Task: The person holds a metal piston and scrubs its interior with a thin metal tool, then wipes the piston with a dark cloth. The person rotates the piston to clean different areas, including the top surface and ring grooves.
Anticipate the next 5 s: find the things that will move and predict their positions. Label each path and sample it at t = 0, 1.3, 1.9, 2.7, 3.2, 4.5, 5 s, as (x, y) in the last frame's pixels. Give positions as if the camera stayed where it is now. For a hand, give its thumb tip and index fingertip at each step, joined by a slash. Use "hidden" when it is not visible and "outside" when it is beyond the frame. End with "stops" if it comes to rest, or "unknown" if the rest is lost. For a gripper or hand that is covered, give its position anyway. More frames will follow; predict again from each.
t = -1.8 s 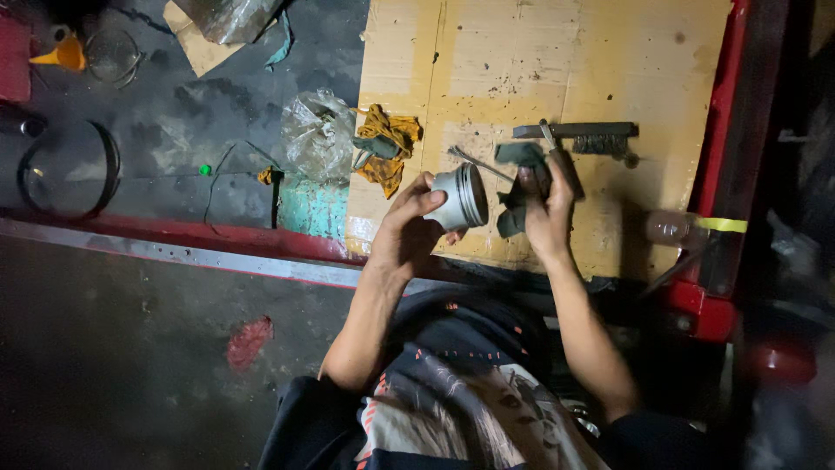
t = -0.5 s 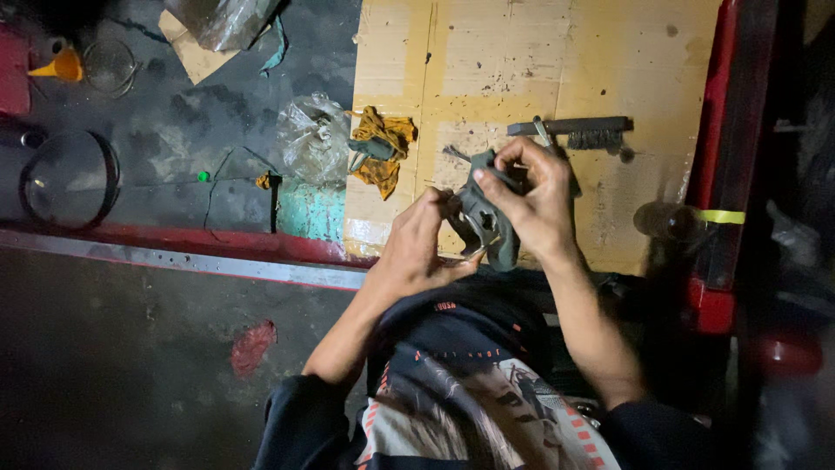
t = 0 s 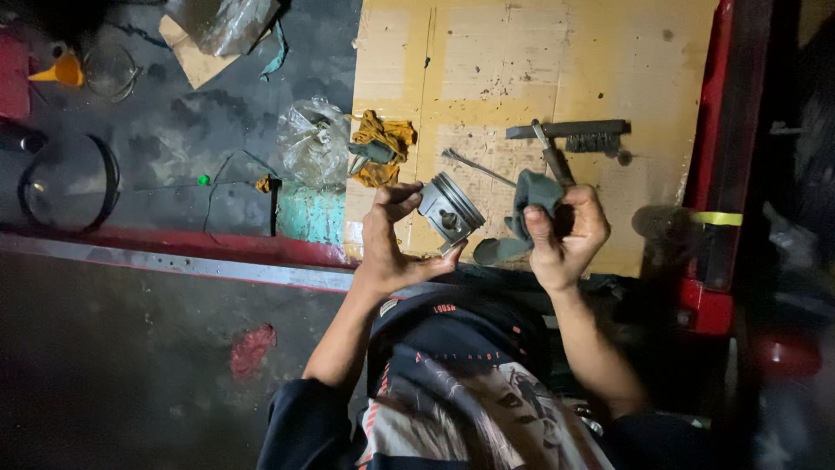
metal piston: (450, 211) (450, 199) (473, 205) (482, 207) (461, 198) (460, 209) (452, 221)
dark green cloth: (527, 211) (517, 179) (507, 196) (522, 210) (512, 210) (478, 239) (480, 231)
left hand: (457, 244)/(412, 197) (436, 219)/(438, 227) (461, 230)/(454, 250) (467, 238)/(458, 180) (446, 206)/(442, 187) (442, 211)/(439, 192) (448, 223)/(436, 191)
right hand: (531, 209)/(550, 204) (523, 182)/(536, 169) (492, 238)/(487, 155) (487, 251)/(506, 155) (521, 233)/(538, 203) (478, 254)/(496, 240) (486, 208)/(505, 206)

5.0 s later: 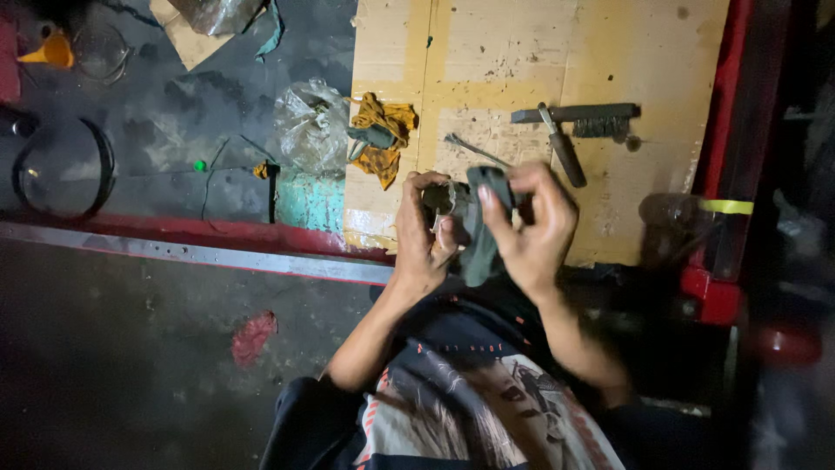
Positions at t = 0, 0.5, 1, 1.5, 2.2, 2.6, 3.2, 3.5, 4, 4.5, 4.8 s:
metal piston: (454, 209) (456, 213) (452, 211) (465, 214) (466, 223) (471, 243) (450, 209) (461, 213) (452, 214) (454, 228) (457, 221)
dark green cloth: (483, 219) (484, 218) (477, 217) (466, 227) (494, 217) (497, 271) (556, 207) (575, 178) (485, 190) (462, 218) (466, 195)
left hand: (450, 211)/(437, 178) (444, 212)/(439, 180) (431, 203)/(432, 179) (441, 206)/(441, 186) (443, 224)/(442, 189) (449, 257)/(442, 206) (419, 205)/(431, 174) (420, 188)/(475, 192) (423, 197)/(463, 191) (422, 197)/(468, 208) (428, 192)/(470, 198)
right hand: (489, 195)/(509, 193) (478, 154)/(494, 159) (498, 234)/(496, 230) (478, 243)/(472, 240) (492, 201)/(478, 185) (484, 252)/(474, 240) (571, 222)/(592, 189) (571, 218)/(602, 185) (486, 220)/(474, 213) (496, 246)/(470, 239) (503, 223)/(477, 213)

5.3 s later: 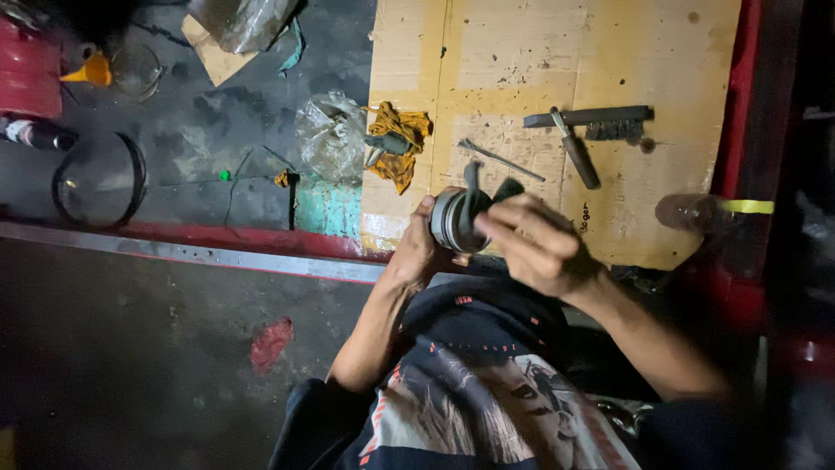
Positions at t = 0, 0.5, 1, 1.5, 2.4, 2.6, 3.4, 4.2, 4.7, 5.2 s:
metal piston: (457, 219) (455, 199) (464, 191) (480, 196) (439, 167) (449, 169) (456, 171) (478, 182) (478, 185) (514, 152)
dark green cloth: (480, 196) (538, 169) (499, 197) (488, 144) (471, 197) (473, 208) (489, 182) (464, 223) (467, 226) (469, 215)
left hand: (425, 198)/(461, 196) (421, 181)/(470, 186) (427, 176)/(473, 171) (439, 174)/(481, 173) (398, 160)/(439, 148) (402, 164)/(439, 151) (416, 156)/(454, 154) (445, 157)/(477, 169) (441, 161)/(476, 168) (468, 196)/(462, 167)
right hand: (505, 231)/(483, 220) (555, 177)/(559, 155) (510, 165)/(516, 178) (472, 210)/(479, 159) (479, 210)/(483, 191) (479, 207)/(482, 210) (501, 196)/(521, 140) (483, 231)/(489, 151) (487, 224)/(483, 168) (516, 175)/(527, 125)

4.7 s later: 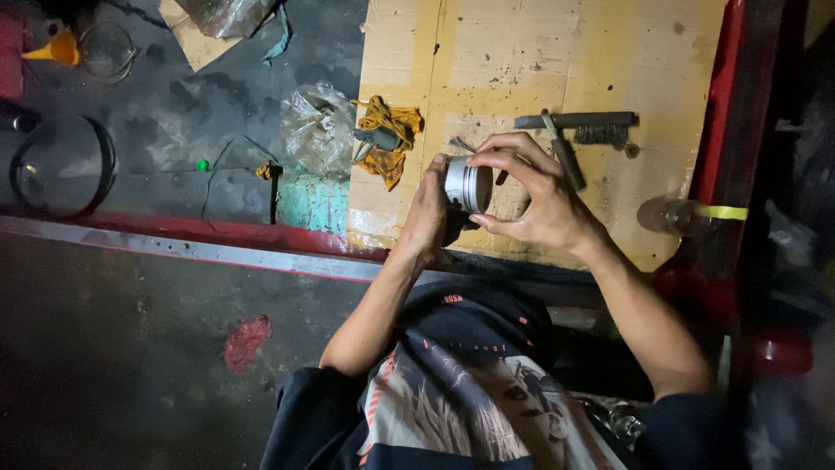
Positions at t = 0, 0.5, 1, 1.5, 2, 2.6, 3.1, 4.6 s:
metal piston: (468, 184) (505, 153) (516, 136) (510, 145) (512, 147) (514, 142) (505, 146) (509, 135)
dark green cloth: (455, 225) (458, 214) (421, 166) (428, 145) (449, 149) (464, 177) (473, 146) (461, 147)
left hand: (431, 158)/(466, 167) (457, 195)/(452, 165) (408, 192)/(415, 162) (401, 151)/(398, 153) (427, 137)/(451, 127) (451, 190)/(441, 142) (471, 179)/(454, 125) (509, 202)/(461, 136)
right hand: (477, 223)/(475, 167) (506, 175)/(518, 126) (539, 134)/(513, 125) (534, 147)/(515, 134) (539, 152)/(535, 145) (538, 153)/(534, 136) (525, 161)/(536, 135) (499, 158)/(537, 147)

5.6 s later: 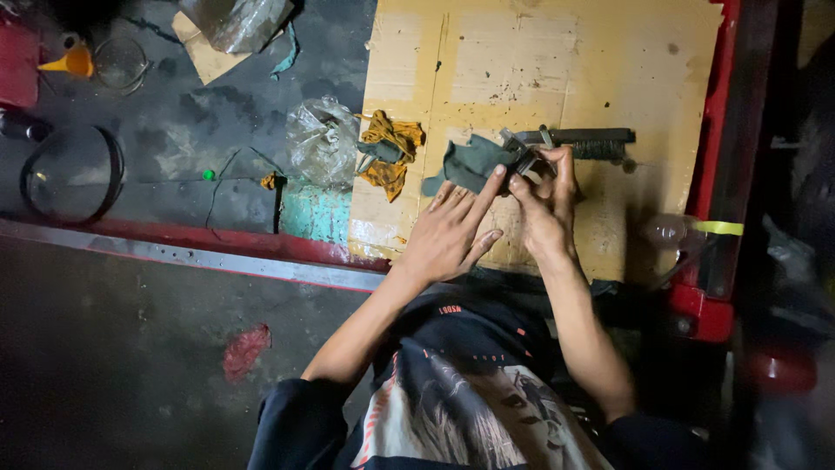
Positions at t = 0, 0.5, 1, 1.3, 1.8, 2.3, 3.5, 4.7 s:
metal piston: (518, 161) (510, 176) (502, 186) (498, 191) (506, 188) (498, 201) (507, 222) (450, 255)
dark green cloth: (472, 163) (477, 155) (472, 149) (469, 153) (471, 152) (468, 151) (470, 191) (415, 214)
left hand: (501, 234)/(493, 169) (505, 233)/(490, 158) (496, 230)/(485, 157) (494, 233)/(486, 161) (495, 233)/(481, 159) (493, 228)/(484, 158) (489, 253)/(484, 195) (420, 291)/(425, 228)
right hand: (508, 180)/(536, 164) (496, 201)/(527, 165) (488, 215)/(520, 170) (486, 220)/(515, 174) (480, 212)/(516, 163) (481, 220)/(511, 174) (494, 244)/(520, 206) (450, 277)/(459, 249)

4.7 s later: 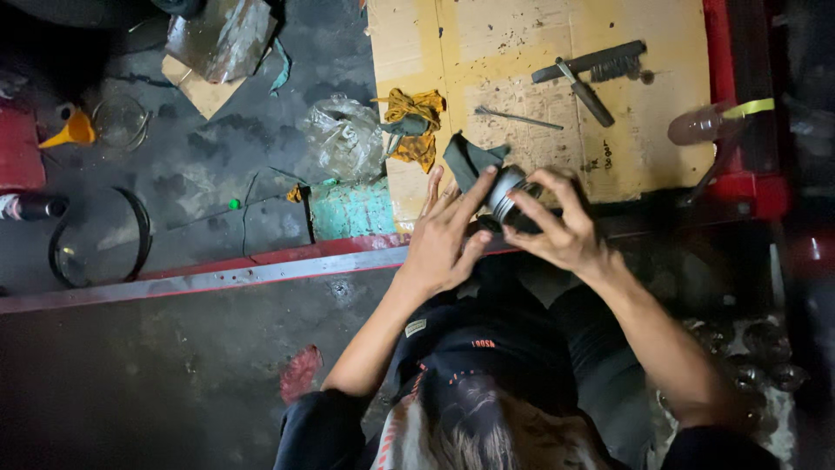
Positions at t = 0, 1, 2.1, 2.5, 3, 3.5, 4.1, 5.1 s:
metal piston: (509, 197) (527, 227) (545, 166) (552, 140) (535, 144) (528, 152) (532, 154) (538, 187)
dark green cloth: (471, 162) (501, 174) (519, 172) (491, 154) (500, 146) (498, 163) (495, 164) (457, 171)
left hand: (493, 234)/(485, 172) (498, 223)/(513, 183) (495, 163)/(502, 151) (470, 168)/(464, 139) (519, 178)/(502, 140) (510, 212)/(497, 148) (514, 220)/(497, 156) (458, 209)/(454, 177)
right hand: (506, 225)/(514, 191) (522, 245)/(514, 234) (530, 208)/(558, 159) (578, 153)/(555, 133) (548, 167)/(547, 129) (528, 179)/(564, 132) (521, 182)/(575, 143) (521, 221)/(583, 191)

